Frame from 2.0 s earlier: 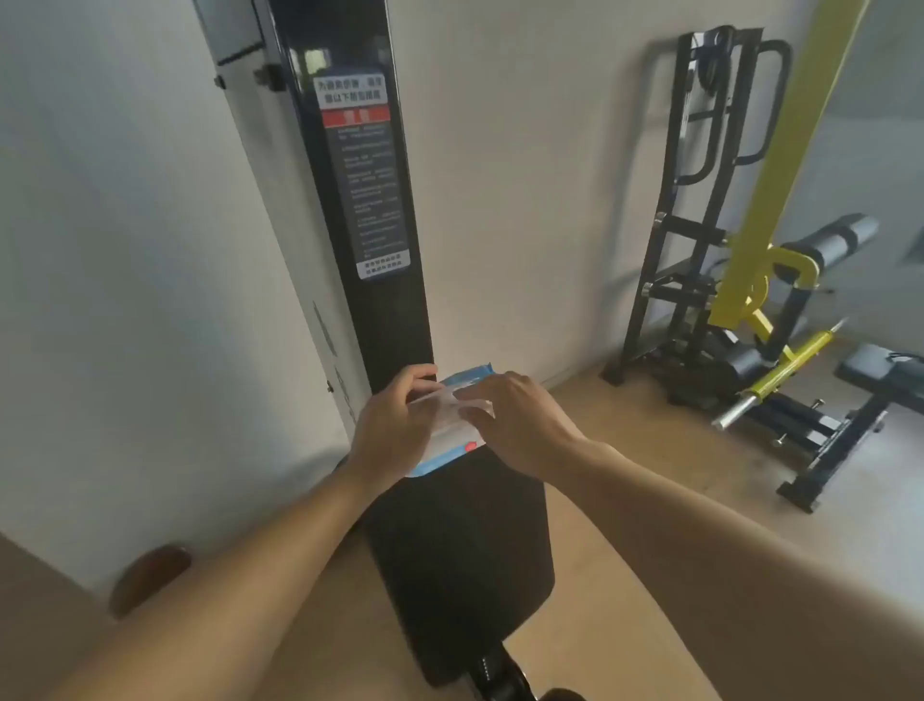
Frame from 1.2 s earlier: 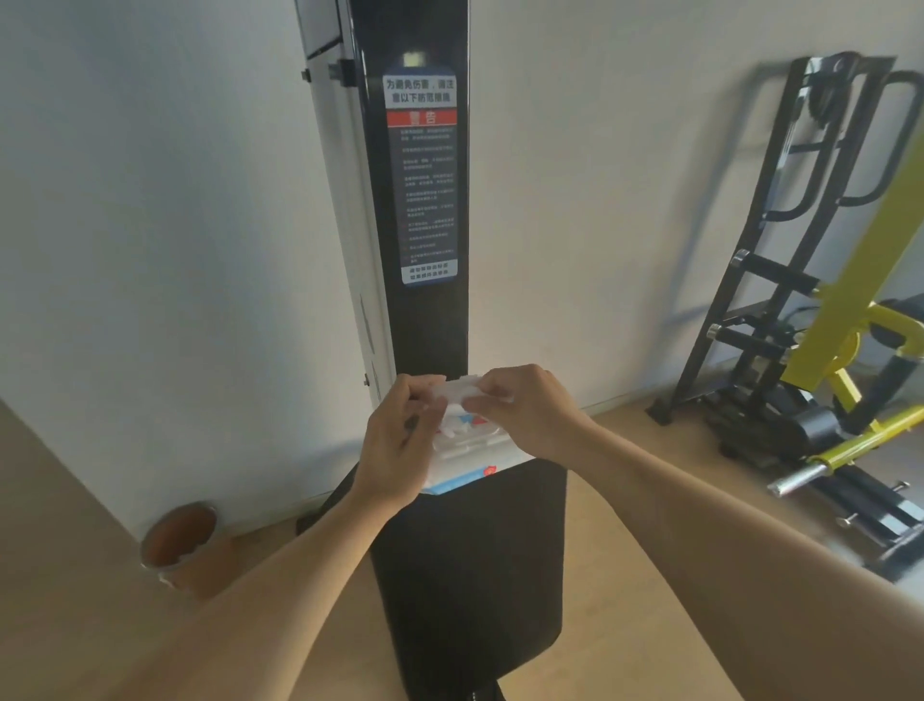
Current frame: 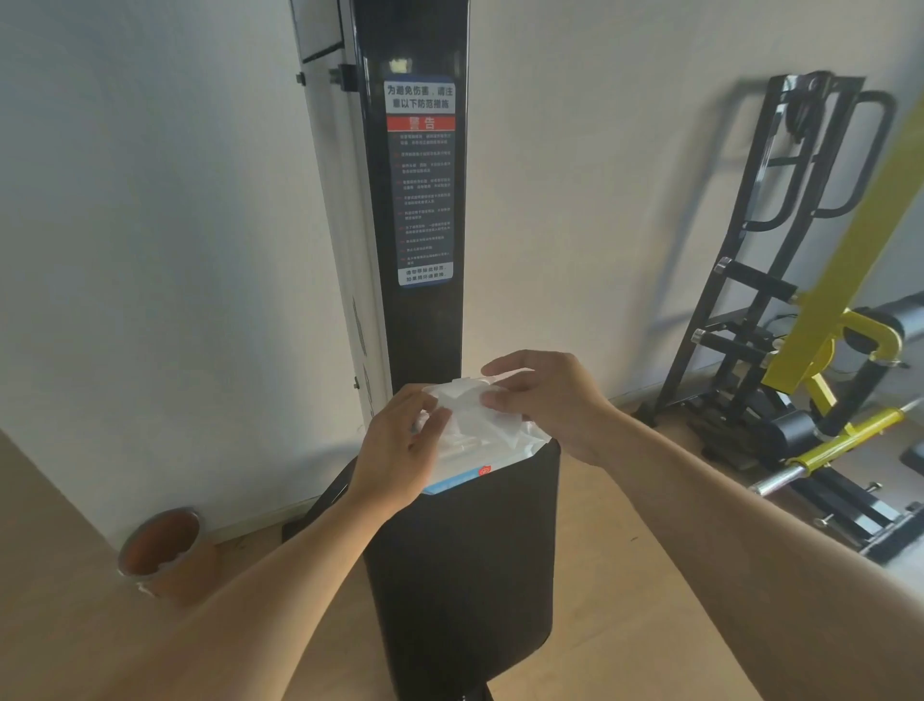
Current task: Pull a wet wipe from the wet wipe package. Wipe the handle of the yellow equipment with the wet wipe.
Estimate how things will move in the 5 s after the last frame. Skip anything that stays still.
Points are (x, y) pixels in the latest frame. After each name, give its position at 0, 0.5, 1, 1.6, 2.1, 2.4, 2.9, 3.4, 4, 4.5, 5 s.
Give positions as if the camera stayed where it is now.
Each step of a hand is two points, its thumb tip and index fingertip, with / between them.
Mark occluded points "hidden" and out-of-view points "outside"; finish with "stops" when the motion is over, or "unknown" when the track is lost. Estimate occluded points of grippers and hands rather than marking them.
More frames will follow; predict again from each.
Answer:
white wet wipe: (479, 412) (496, 404) (541, 369) (541, 388) (634, 430) (761, 522) outside outside (889, 419) (893, 371) (877, 379)
blue and white wet wipe package: (469, 441) (471, 441) (477, 436) (471, 439) (449, 433) (449, 433) (449, 433) (449, 433) hidden hidden hidden
left hand: (442, 403)/(443, 404) (455, 413)/(439, 418) (480, 442)/(459, 427) (461, 418)/(450, 401) (619, 436)/(601, 465) (743, 489)/(736, 479) outside/(916, 550) outside (909, 425)/(907, 430) (867, 354)/(865, 347) (869, 358)/(862, 358)
right hand: (485, 399)/(483, 378) (532, 340)/(524, 371) (541, 357)/(560, 356) (547, 378)/(566, 356) (646, 439)/(650, 393) (813, 508)/(771, 480) outside outside (892, 408)/(864, 418) (919, 372)/(886, 377) (856, 381)/(851, 380)

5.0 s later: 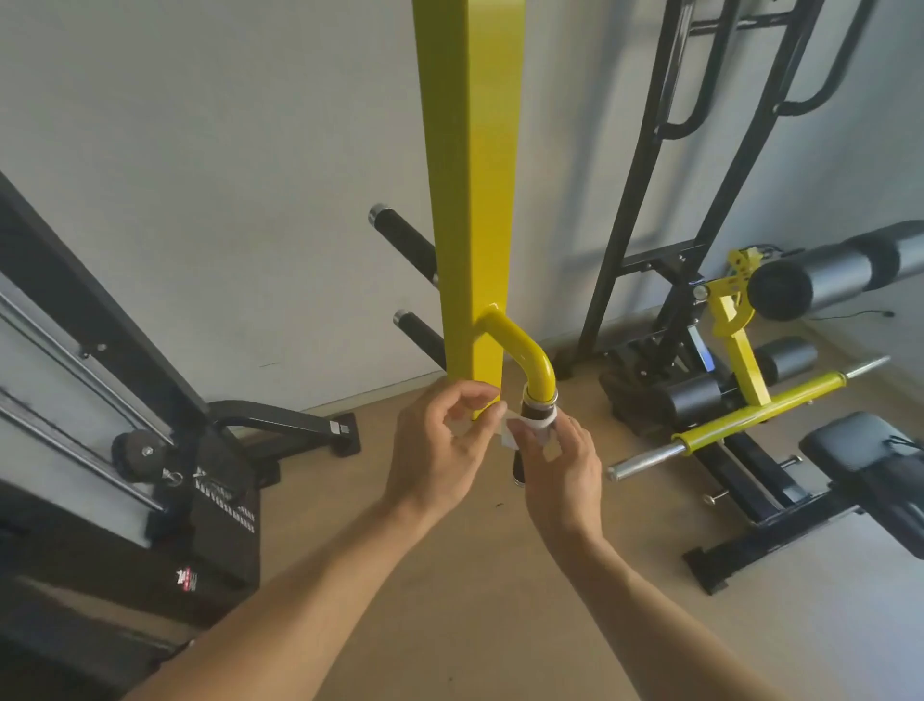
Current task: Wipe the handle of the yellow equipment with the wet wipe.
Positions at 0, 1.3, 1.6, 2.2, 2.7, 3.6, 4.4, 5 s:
white wet wipe: (530, 428) (515, 460) (527, 426) (519, 467) (529, 439) (536, 446) (543, 408) (545, 414)
left hand: (499, 400)/(496, 396) (512, 474)/(531, 418) (510, 450)/(537, 406) (520, 497)/(538, 425) (528, 480)/(554, 406) (507, 414)/(544, 347) (505, 390)/(559, 326) (512, 392)/(564, 324)
right hand: (518, 422)/(522, 418) (513, 445)/(526, 414) (521, 428)/(539, 392) (524, 448)/(527, 420) (530, 430)/(529, 409) (512, 442)/(526, 403) (534, 410)/(545, 382) (532, 408)/(548, 386)

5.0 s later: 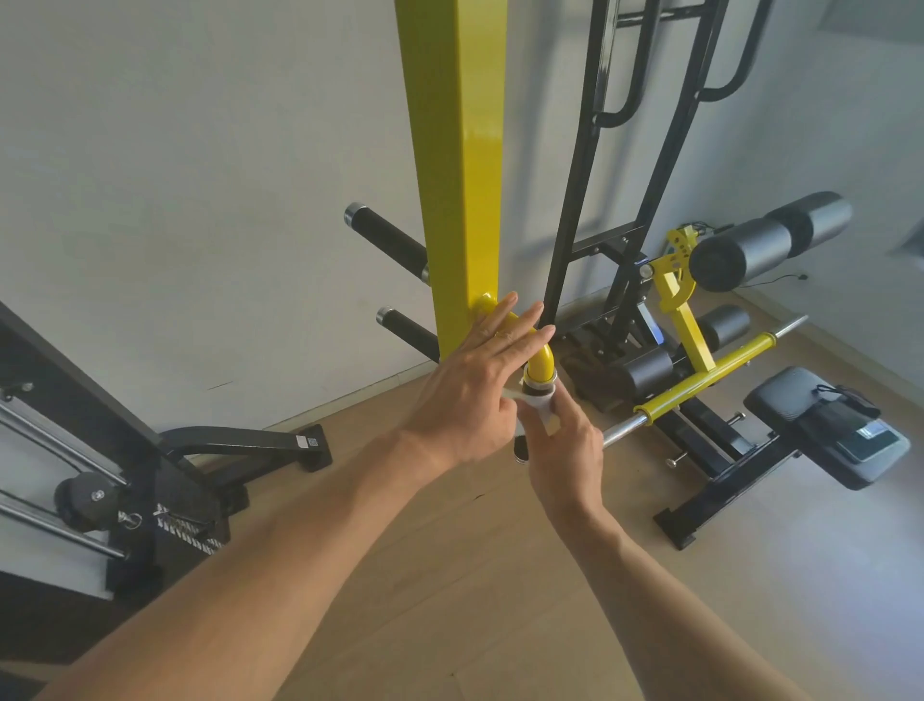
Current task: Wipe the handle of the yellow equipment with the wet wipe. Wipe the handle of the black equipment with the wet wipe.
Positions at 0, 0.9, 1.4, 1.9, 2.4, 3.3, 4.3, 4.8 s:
white wet wipe: (534, 403) (541, 410) (537, 420) (541, 381) (545, 386) (380, 428) (367, 353) (392, 338)
left hand: (504, 386)/(549, 315) (513, 376)/(559, 304) (517, 372)/(562, 299) (512, 377)/(555, 304) (513, 388)/(551, 308) (382, 417)/(362, 399) (360, 319)/(367, 327) (397, 307)/(392, 312)
right hand: (522, 399)/(534, 376) (527, 409)/(538, 403) (530, 417)/(542, 414) (533, 383)/(536, 376) (533, 392)/(533, 385) (348, 456)/(360, 432) (379, 343)/(377, 326) (392, 362)/(414, 343)

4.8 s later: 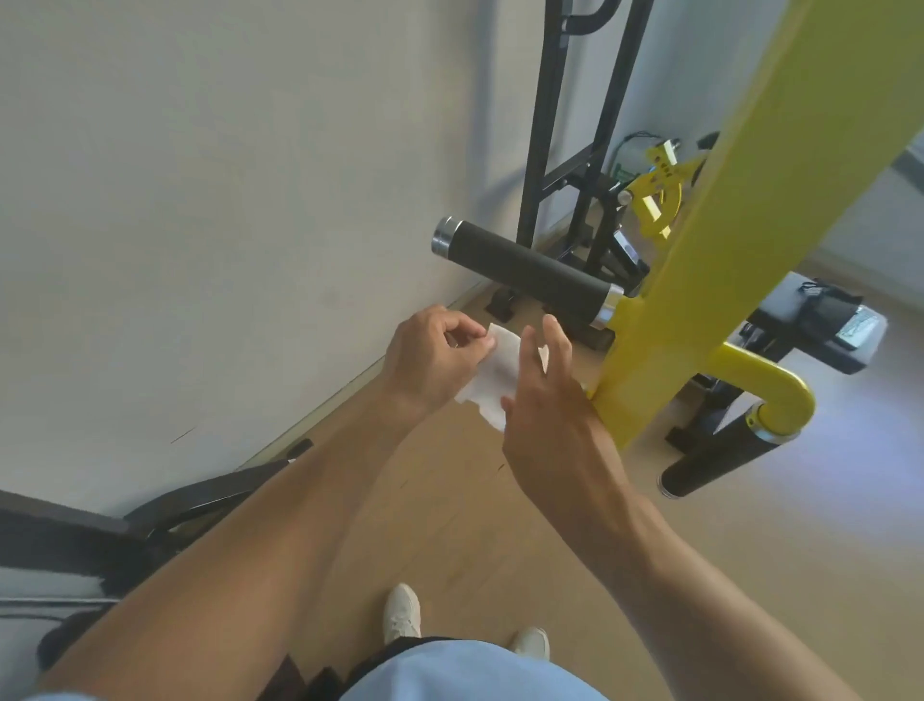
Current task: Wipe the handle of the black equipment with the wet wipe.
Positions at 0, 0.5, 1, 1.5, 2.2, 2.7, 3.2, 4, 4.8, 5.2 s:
white wet wipe: (495, 374) (497, 376) (488, 369) (524, 375) (481, 366) (480, 365) (488, 373) (485, 360) (514, 389) (557, 187)
left hand: (492, 332)/(485, 339) (466, 346)/(473, 333) (477, 343)/(483, 331) (477, 337)/(483, 324) (478, 345)/(484, 331) (477, 348)/(479, 334) (478, 350)/(480, 339) (485, 346)/(487, 334) (483, 344)/(484, 335) (435, 253)/(444, 251)
right hand: (509, 407)/(520, 371) (533, 381)/(534, 366) (496, 364)/(510, 360) (542, 377)/(552, 387) (492, 365)/(500, 356) (513, 380)/(521, 379) (517, 382)/(523, 379) (502, 377)/(517, 370) (556, 397)/(557, 407) (579, 208)/(571, 194)

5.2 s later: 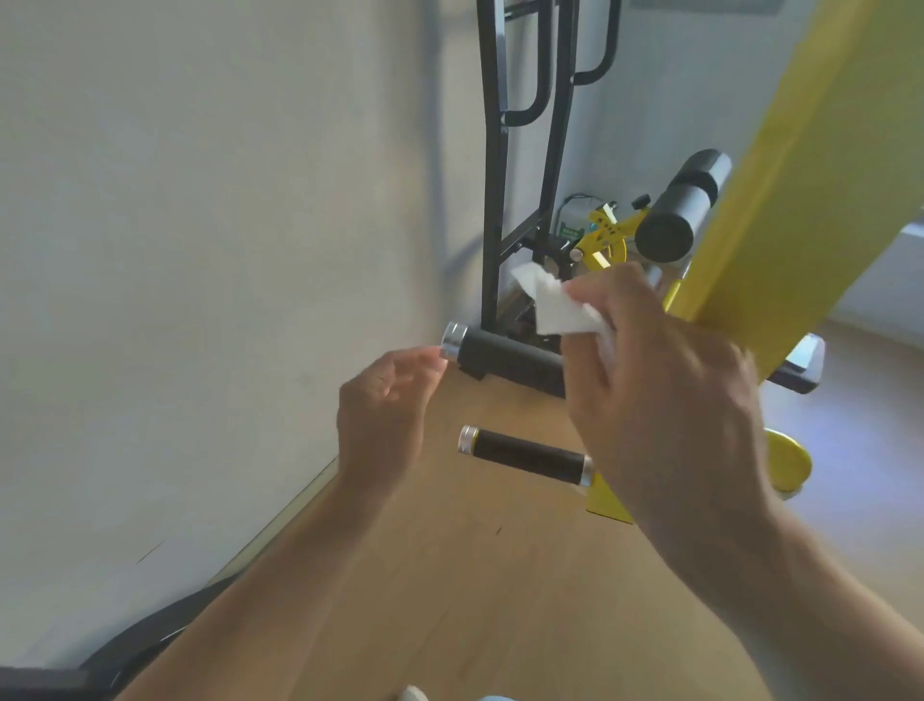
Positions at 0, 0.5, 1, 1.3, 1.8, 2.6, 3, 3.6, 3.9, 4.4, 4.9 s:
white wet wipe: (563, 308) (495, 350) (503, 340) (508, 360) (473, 356) (559, 367) (508, 338) (498, 336) (512, 318) (514, 336) (484, 366)
left hand: (439, 355)/(448, 353) (439, 307)/(462, 309) (455, 312)/(454, 351) (498, 350)/(488, 387) (431, 318)/(437, 318) (479, 332)/(491, 320) (472, 324)/(489, 313) (484, 314)/(483, 323) (481, 281)/(494, 272) (496, 293)/(489, 273) (457, 327)/(471, 317)
right hand: (585, 324)/(577, 313) (480, 317)/(504, 301) (504, 321)/(519, 303) (523, 306)/(541, 271) (459, 364)/(476, 335) (589, 379)/(598, 368) (501, 353)/(495, 318) (529, 326)/(519, 275) (572, 273)/(538, 278) (519, 375)/(505, 369) (482, 378)/(490, 333)

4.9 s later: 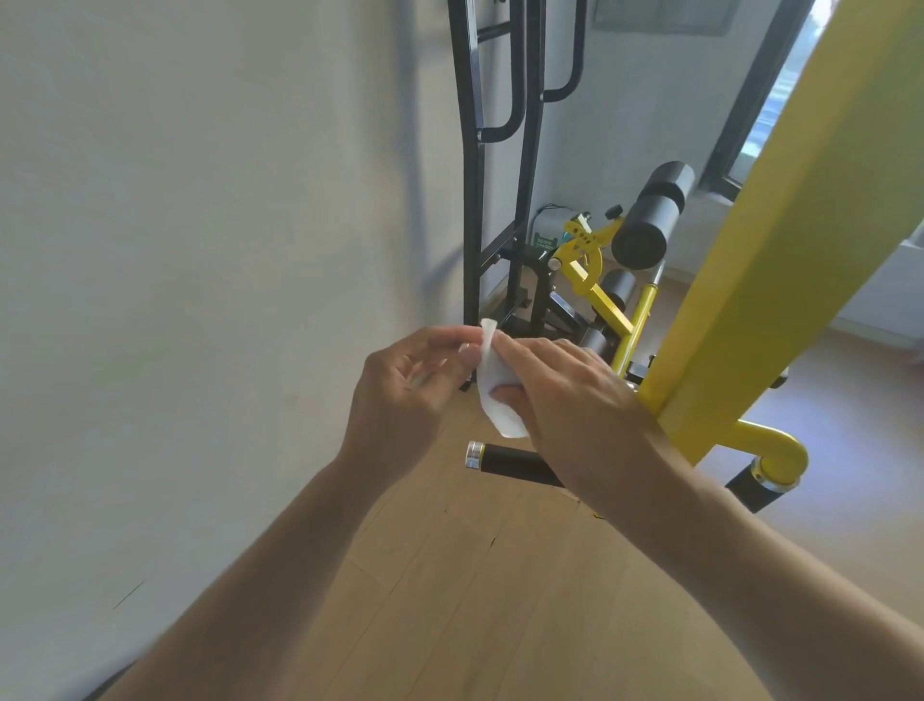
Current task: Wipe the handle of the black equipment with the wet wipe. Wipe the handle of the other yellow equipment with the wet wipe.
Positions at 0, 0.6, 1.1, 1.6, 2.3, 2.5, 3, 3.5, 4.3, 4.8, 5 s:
white wet wipe: (500, 383) (509, 375) (531, 386) (502, 364) (509, 352) (544, 366) (581, 380) (564, 375) (511, 496) outside outside
left hand: (473, 346)/(487, 335) (489, 347)/(494, 333) (487, 347)/(490, 335) (478, 346)/(484, 332) (492, 345)/(500, 326) (492, 339)/(494, 327) (502, 343)/(504, 330) (499, 343)/(504, 330) (434, 443)/(445, 403) outside outside
right hand: (500, 395)/(504, 350) (539, 379)/(561, 370) (532, 397)/(521, 318) (504, 376)/(538, 361) (524, 376)/(555, 367) (587, 378)/(608, 373) (619, 399)/(655, 379) (596, 393)/(627, 381) (578, 505)/(551, 486) outside outside

